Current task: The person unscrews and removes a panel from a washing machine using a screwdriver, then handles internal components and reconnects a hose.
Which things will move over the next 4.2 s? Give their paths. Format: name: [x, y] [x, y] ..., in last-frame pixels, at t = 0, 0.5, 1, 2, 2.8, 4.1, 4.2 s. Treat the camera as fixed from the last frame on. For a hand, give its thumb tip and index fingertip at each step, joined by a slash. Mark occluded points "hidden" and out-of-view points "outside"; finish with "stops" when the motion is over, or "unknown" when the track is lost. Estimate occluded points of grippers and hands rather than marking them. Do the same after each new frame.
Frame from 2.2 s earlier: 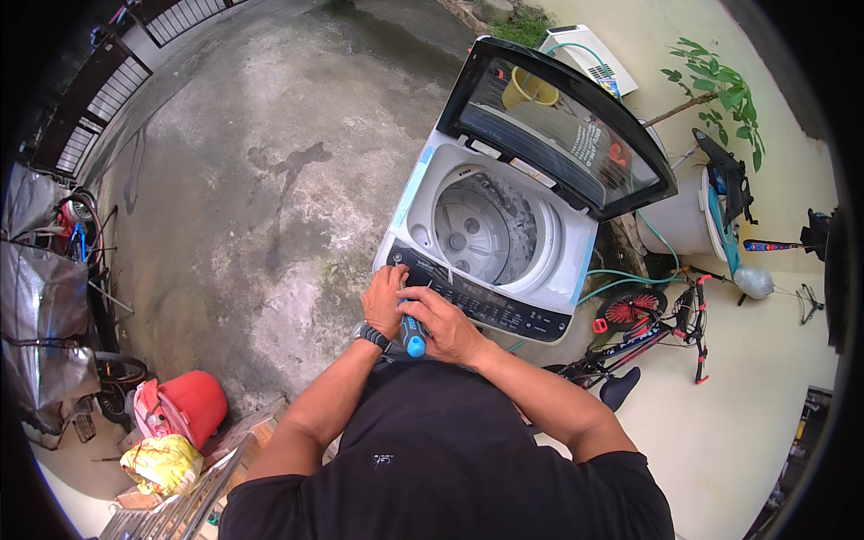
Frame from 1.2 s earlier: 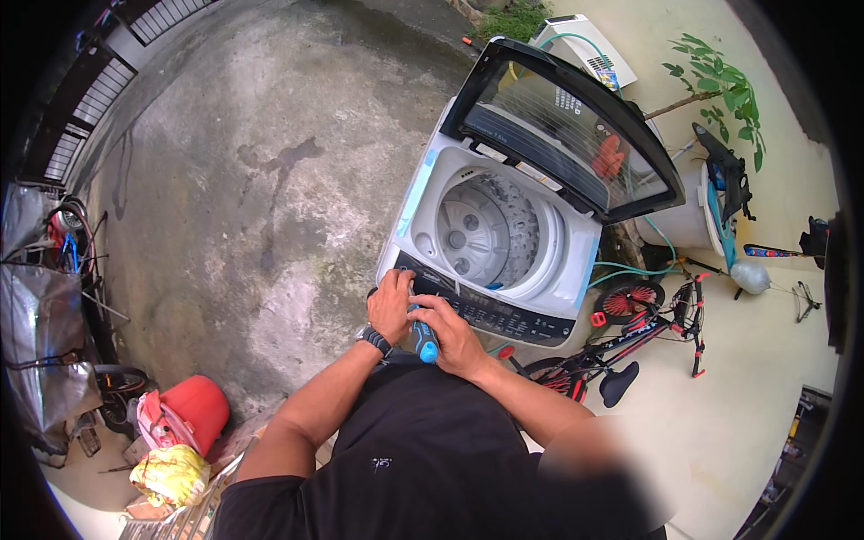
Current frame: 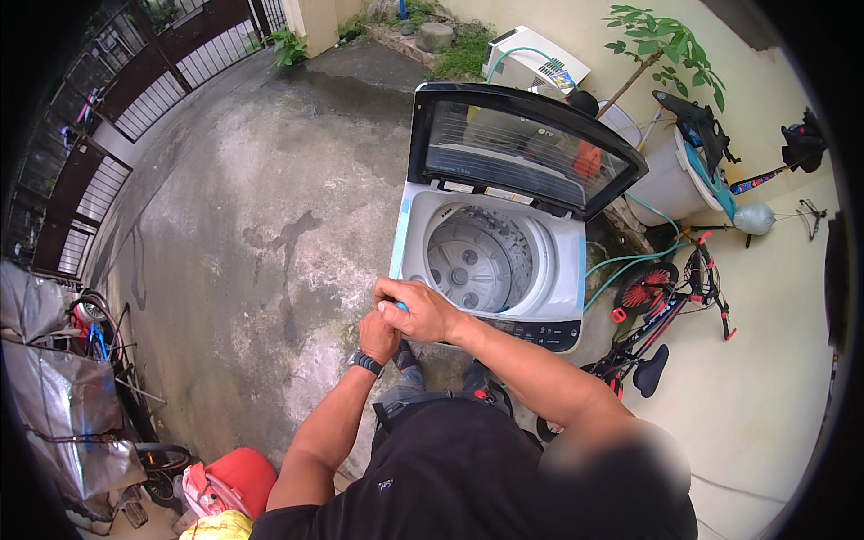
blue and black screwdriver: [401, 306] [391, 309] [384, 316] [370, 332] hidden [422, 330] [423, 330]
right hand: [379, 317]/[383, 300] [391, 326]/[388, 314] [384, 351]/[369, 335] [377, 353]/[386, 316] [395, 345]/[379, 325] [402, 326]/[407, 311] [403, 326]/[408, 312]

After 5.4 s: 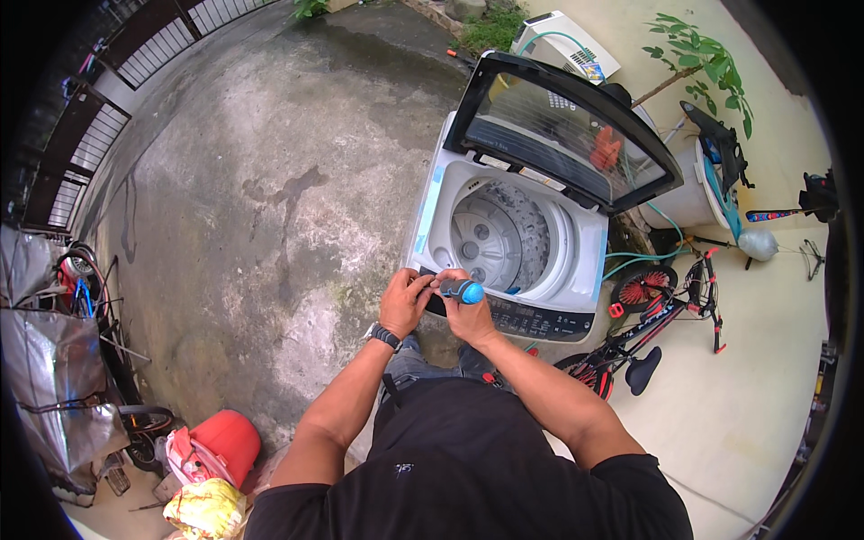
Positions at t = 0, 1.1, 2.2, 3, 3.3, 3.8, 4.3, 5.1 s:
blue and black screwdriver: [458, 289] [454, 283] [516, 283] [568, 329] [602, 335] [611, 313] [604, 315] [613, 286]
black-framed glass washing machine lid: [563, 131] [563, 131] [563, 131] [563, 131] [563, 131] [563, 131] [564, 141] [516, 228]
left hand: [430, 292]/[427, 281] [434, 293]/[424, 272] [399, 256]/[407, 256] [437, 278]/[436, 279] [438, 289]/[431, 293] [564, 159]/[558, 126] [607, 119]/[591, 94] [530, 293]/[534, 269]
right hand: [440, 291]/[441, 281] [440, 288]/[437, 271] [505, 307]/[509, 288] [567, 350]/[568, 336] [597, 342]/[596, 338] [601, 313]/[598, 313] [595, 317]/[594, 315] [606, 290]/[606, 289]

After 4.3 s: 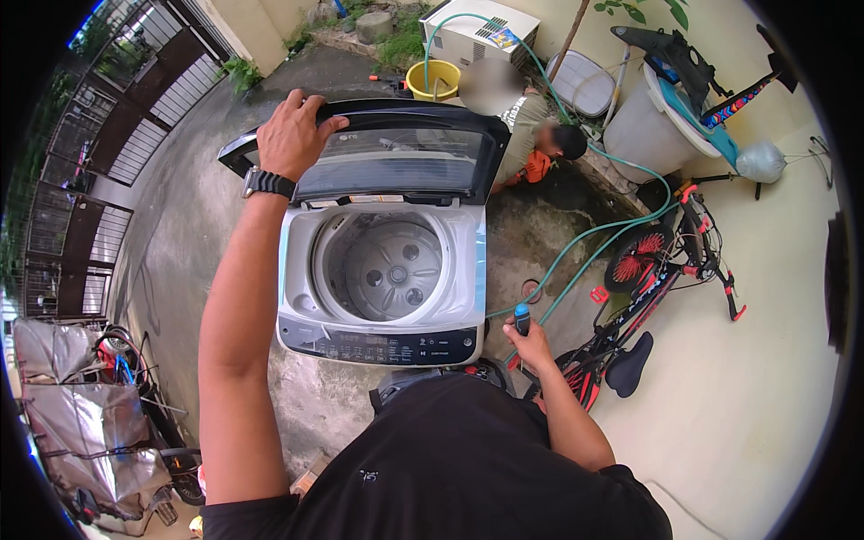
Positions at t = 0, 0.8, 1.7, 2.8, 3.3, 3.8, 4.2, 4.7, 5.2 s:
blue and black screwdriver: [521, 321] [535, 281] [535, 327] [474, 327] [407, 378] [408, 376] [410, 371] [466, 354] [481, 330]
black-framed glass washing machine lid: [375, 151] [375, 254] [383, 255] [384, 251] [368, 226] [369, 183] [365, 202] [365, 185] [377, 155]
small metal screw: hidden hidden hidden hidden hidden [248, 162] [265, 215] [258, 174] hidden
left hand: [345, 120]/[321, 106] [352, 326]/[336, 304] [370, 336]/[360, 325] [351, 328]/[343, 301] [312, 246]/[302, 239] [297, 177]/[282, 162] [299, 233]/[285, 205] [297, 199]/[286, 170] [299, 123]/[284, 107]
right hand: [506, 326]/[510, 322] [524, 289]/[528, 286] [519, 332]/[525, 335] [468, 333]/[475, 320] [425, 354]/[403, 328] [424, 354]/[394, 333] [428, 355]/[400, 330] [475, 355]/[466, 322] [467, 344]/[480, 318]

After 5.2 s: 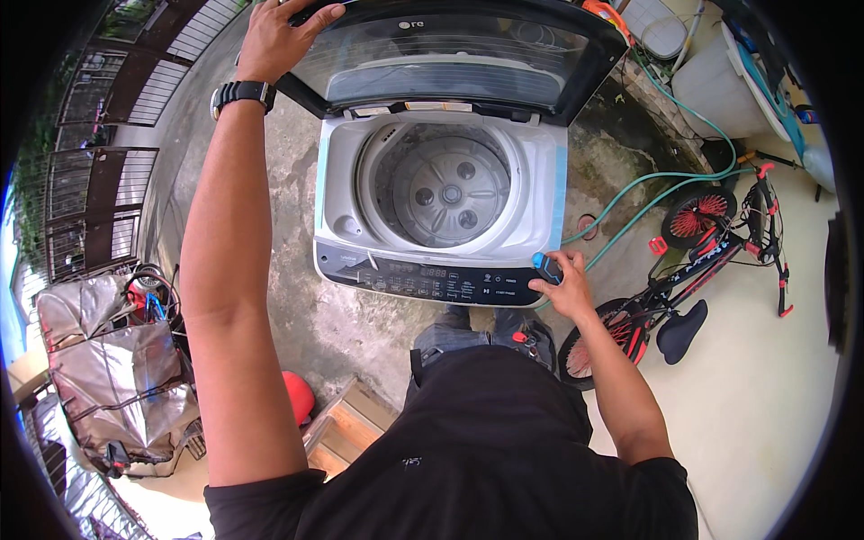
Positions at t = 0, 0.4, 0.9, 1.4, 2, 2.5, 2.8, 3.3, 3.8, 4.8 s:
blue and black screwdriver: [548, 270] [549, 275] [563, 264] [563, 261] [562, 256] [555, 272] [568, 273] [565, 249] [588, 275] [530, 288]
left hand: [339, 13]/outside [289, 39]/[255, 29] [323, 243]/[311, 262] [320, 244]/[305, 262] [307, 237]/[305, 255] [316, 240]/[304, 256] [319, 244]/[305, 259] [310, 249]/[293, 260] [307, 253]/[291, 262] [307, 242]/[301, 260]
right hand: [532, 285]/[548, 256] [530, 285]/[549, 259] [545, 285]/[553, 282] [543, 279]/[550, 279] [541, 242]/[563, 236] [535, 255]/[552, 246] [545, 256]/[553, 249] [549, 247]/[553, 237] [567, 268]/[578, 245] [511, 290]/[516, 263]

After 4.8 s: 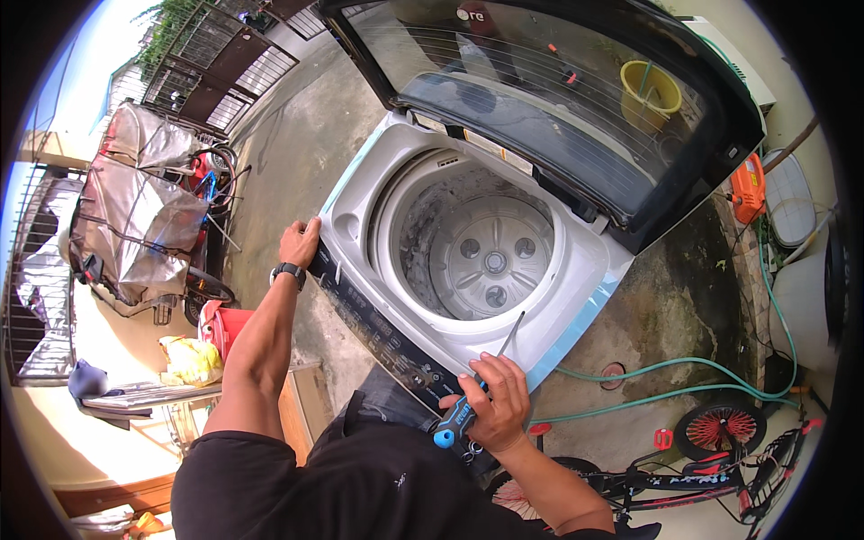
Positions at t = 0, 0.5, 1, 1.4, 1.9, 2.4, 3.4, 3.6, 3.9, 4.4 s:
blue and black screwdriver: [460, 414] [465, 395] [484, 391] [558, 452] [480, 352] [389, 324] [355, 340] [391, 344] [413, 320] [424, 453]
small metal screw: [304, 227] [315, 230] [319, 234] hidden hidden hidden [326, 216] [344, 268] [444, 364] hidden
left hand: [316, 219]/[307, 231] [326, 227]/[313, 235] [326, 226]/[326, 236] [332, 243]/[349, 253] [335, 258]/[347, 248] [337, 284]/[345, 250] [324, 218]/[343, 213] [341, 267]/[373, 257] [428, 335]/[458, 362] [458, 455]/[432, 458]
right hand: [440, 401]/[464, 378] [457, 386]/[467, 363] [472, 379]/[487, 361] [535, 412]/[553, 401] [445, 339]/[468, 339] [379, 334]/[399, 303] [339, 354]/[366, 339] [367, 358]/[403, 343] [397, 376]/[419, 338] [433, 481]/[465, 499]

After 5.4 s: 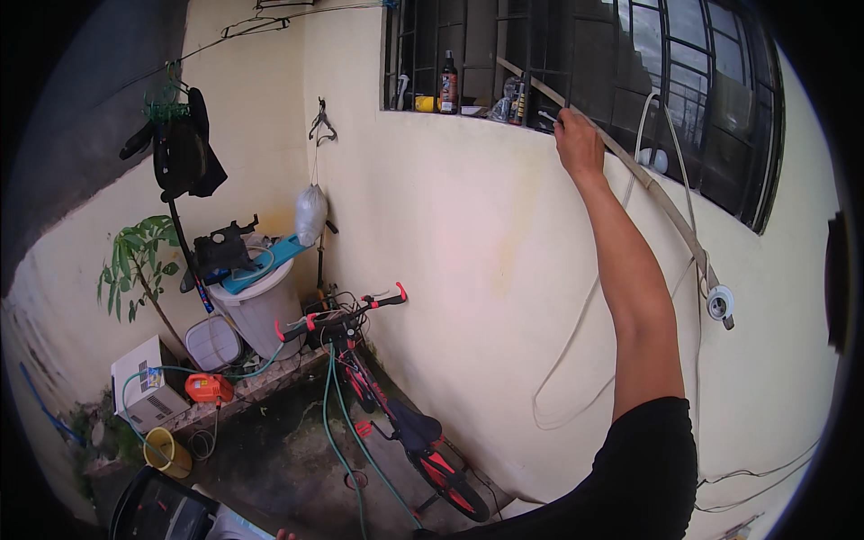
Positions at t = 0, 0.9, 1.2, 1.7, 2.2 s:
left hand: outside/[283, 530] outside outside unknown

